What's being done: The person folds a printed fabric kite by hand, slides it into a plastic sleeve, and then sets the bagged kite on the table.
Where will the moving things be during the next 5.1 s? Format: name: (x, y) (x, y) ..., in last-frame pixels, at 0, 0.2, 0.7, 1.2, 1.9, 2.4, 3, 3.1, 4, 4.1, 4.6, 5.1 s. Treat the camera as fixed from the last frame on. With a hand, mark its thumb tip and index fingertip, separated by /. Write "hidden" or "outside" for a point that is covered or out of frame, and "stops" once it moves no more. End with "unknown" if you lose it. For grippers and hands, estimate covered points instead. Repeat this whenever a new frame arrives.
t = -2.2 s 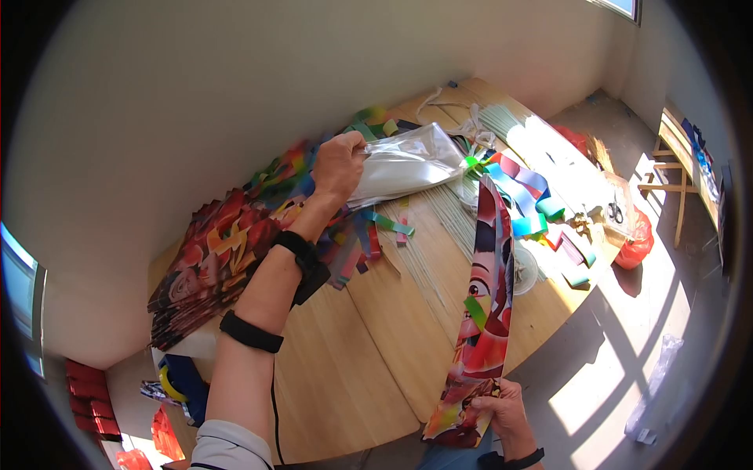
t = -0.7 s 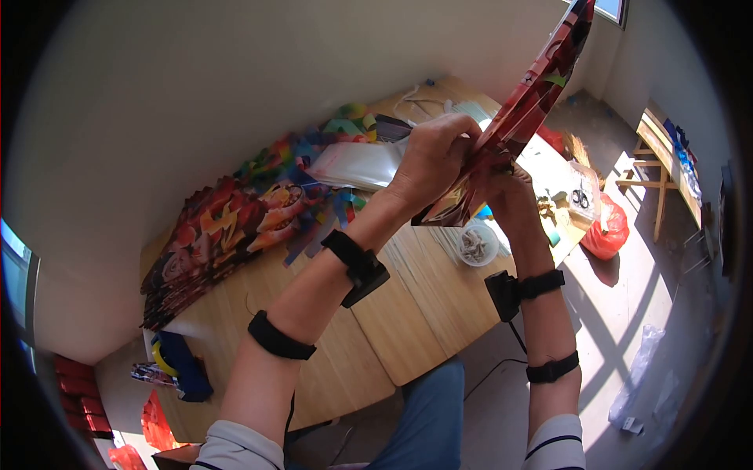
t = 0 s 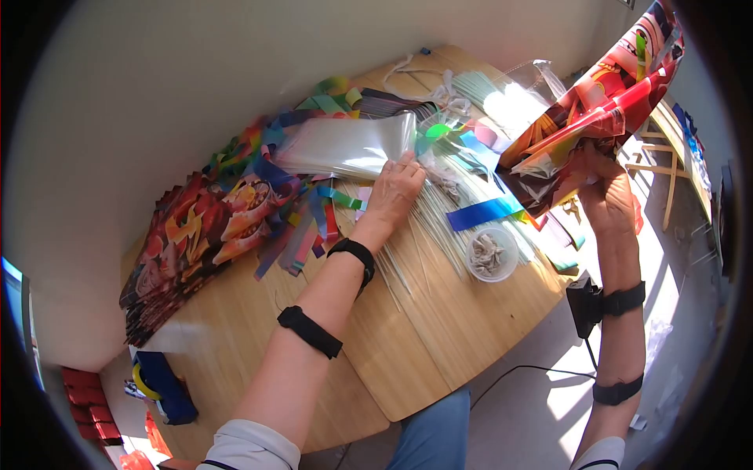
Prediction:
folded red printed kite: (600, 112) (637, 124) hidden hidden (321, 215) (153, 373) (499, 172) (490, 169) (415, 63) (415, 101) (469, 358) outside
clear plastic sleeve: (518, 94) (539, 87) (587, 134) hidden (263, 464) (300, 371) (221, 373) (222, 379) (228, 346) (236, 357) (235, 384) (219, 392)
left hand: (412, 182)/(421, 172) (384, 174)/(392, 168) (397, 193)/(380, 111) (272, 442)/(273, 445) (208, 464)/(206, 457) (296, 438)/(295, 426) (169, 363)/(174, 370) (158, 353)/(161, 361) (155, 294)/(148, 274) (219, 328)/(204, 302) (286, 427)/(274, 394) (285, 433)/(274, 427)
right hand: (589, 147)/(588, 131) (640, 160)/(639, 138) unknown

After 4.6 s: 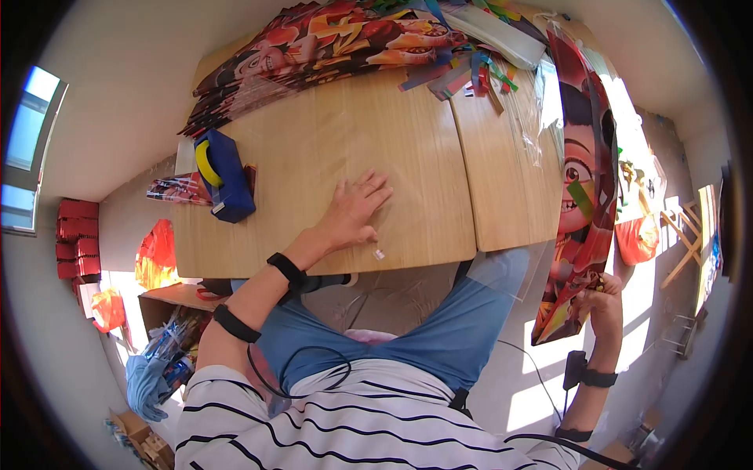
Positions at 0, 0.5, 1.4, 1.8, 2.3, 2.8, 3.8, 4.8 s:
folded red printed kite: (582, 194) (482, 326) (463, 334) (463, 334) (492, 322) (525, 229) (603, 133) (480, 96)
clear plastic sleeve: (347, 170) (324, 174) (325, 176) (327, 175) (325, 179) (346, 184) (377, 169) (338, 52)
left hand: (376, 233)/(388, 190) (376, 238)/(367, 228) (373, 241)/(370, 233) (369, 233)/(372, 228) (365, 231)/(369, 225) (389, 235)/(390, 226) (379, 204)/(388, 196) (246, 27)/(245, 22)
right hand: (580, 294)/(578, 282) (525, 390)/(521, 382) (512, 391)/(509, 384) (513, 393)/(510, 385) (524, 394)/(517, 381) (520, 347)/(520, 322) (583, 286)/(592, 256) (515, 248)/(502, 216)

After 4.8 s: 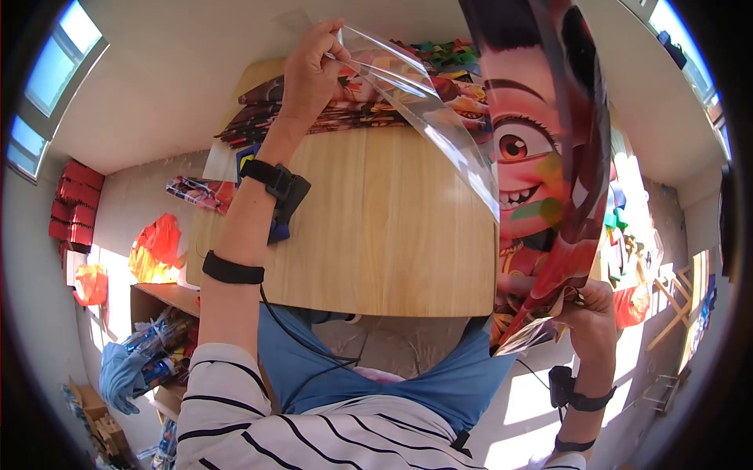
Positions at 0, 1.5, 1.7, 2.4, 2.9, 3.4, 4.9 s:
folded red printed kite: (544, 188) (485, 368) (483, 367) (477, 372) (474, 371) (478, 375) (473, 371)
clear plastic sleeve: (424, 112) (399, 198) (400, 198) (401, 193) (407, 201) (397, 197) (401, 205)
left hand: (340, 57)/(343, 52) (429, 265)/(426, 259) (427, 263)/(427, 258) (416, 256)/(423, 254) (431, 278)/(429, 266) (417, 266)/(418, 258) (430, 274)/(430, 271)
right hand: (549, 311)/(544, 287) (509, 427)/(508, 421) (508, 427)/(507, 420) (509, 430)/(505, 422) (504, 428)/(500, 420) (507, 433)/(504, 425) (503, 427)/(501, 421)

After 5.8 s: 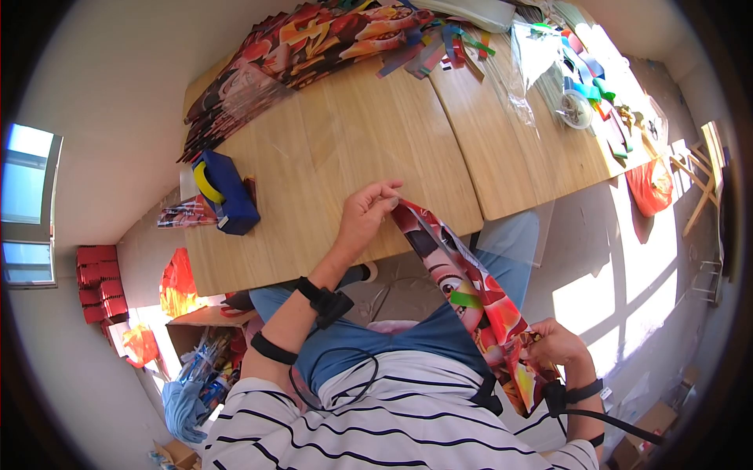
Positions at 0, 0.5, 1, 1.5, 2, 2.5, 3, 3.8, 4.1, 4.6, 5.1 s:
folded red printed kite: (471, 296) (460, 291) (438, 278) (434, 270) (434, 270) (408, 238) (383, 225) (380, 215) (375, 210) (364, 207) (373, 201)
clear plastic sleeve: (335, 143) (336, 155) (360, 184) (362, 174) (360, 178) (335, 167) (316, 182) (333, 180) (344, 163) (336, 164) (349, 164)
left hand: (392, 201)/(397, 200) (413, 226)/(417, 227) (405, 250)/(408, 244) (378, 190)/(379, 185) (370, 190)/(367, 185) (408, 240)/(405, 235) (377, 263)/(356, 247) (413, 293)/(404, 284) (342, 223)/(332, 227) (381, 224)/(379, 209) (365, 241)/(352, 226)
right hand: (524, 357)/(515, 346) (507, 347)/(501, 338) (488, 331)/(484, 325) (489, 320)/(486, 314) (481, 314)/(478, 308) (459, 295)/(451, 286) (440, 282)/(424, 266) (416, 267)/(415, 261) (412, 262)/(410, 255) (396, 256)/(389, 245) (406, 247)/(399, 235)

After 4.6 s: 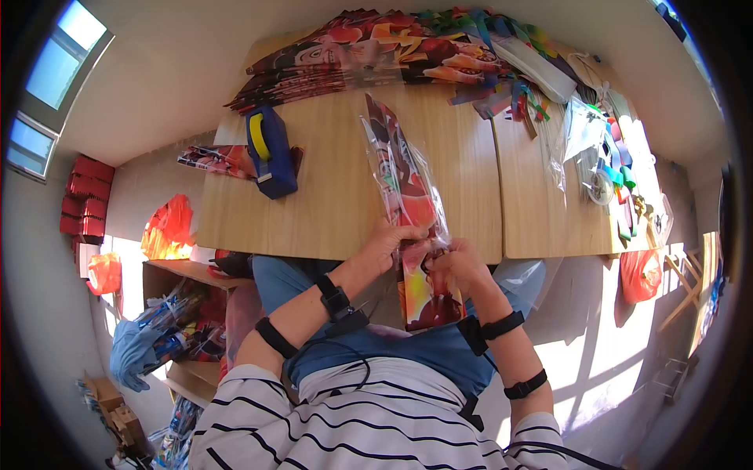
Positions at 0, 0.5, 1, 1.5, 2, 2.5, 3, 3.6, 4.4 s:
folded red printed kite: (412, 211) (422, 208) (420, 204) (404, 200) (404, 197) (403, 194) (416, 192) (423, 195) (420, 205)
clear plastic sleeve: (400, 164) (412, 169) (415, 173) (404, 168) (403, 167) (402, 167) (411, 163) (413, 165) (403, 180)
left hand: (423, 231)/(422, 218) (407, 241)/(398, 224) (408, 260)/(396, 232) (399, 243)/(395, 235) (398, 235)/(397, 226) (395, 226)/(395, 222) (411, 227)/(412, 230) (427, 236)/(429, 233) (431, 266)/(419, 259)
right hand: (427, 263)/(424, 252) (436, 259)/(432, 246) (432, 247)/(430, 233) (413, 246)/(412, 232) (408, 246)/(408, 230) (423, 257)/(424, 251) (442, 294)/(443, 284) (463, 280)/(465, 273) (471, 280)/(473, 272)

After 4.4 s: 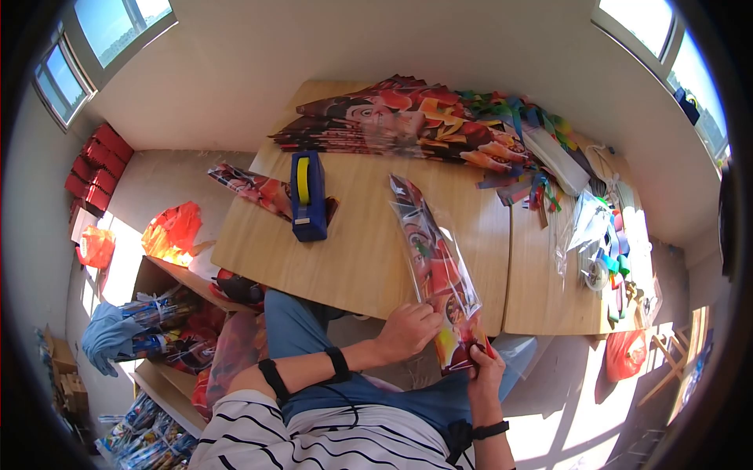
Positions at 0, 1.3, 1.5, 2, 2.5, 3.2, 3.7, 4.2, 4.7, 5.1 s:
clear plastic sleeve: (432, 253) (423, 270) stops
left hand: (443, 330)/(434, 323) (384, 202)/(386, 199) (389, 201)/(397, 197) (392, 210)/(397, 210) (396, 206)/(390, 205) (434, 281)/(444, 248) (427, 279)/(421, 235) (417, 268)/(403, 223) (393, 234)/(389, 207) (424, 282)/(430, 250)

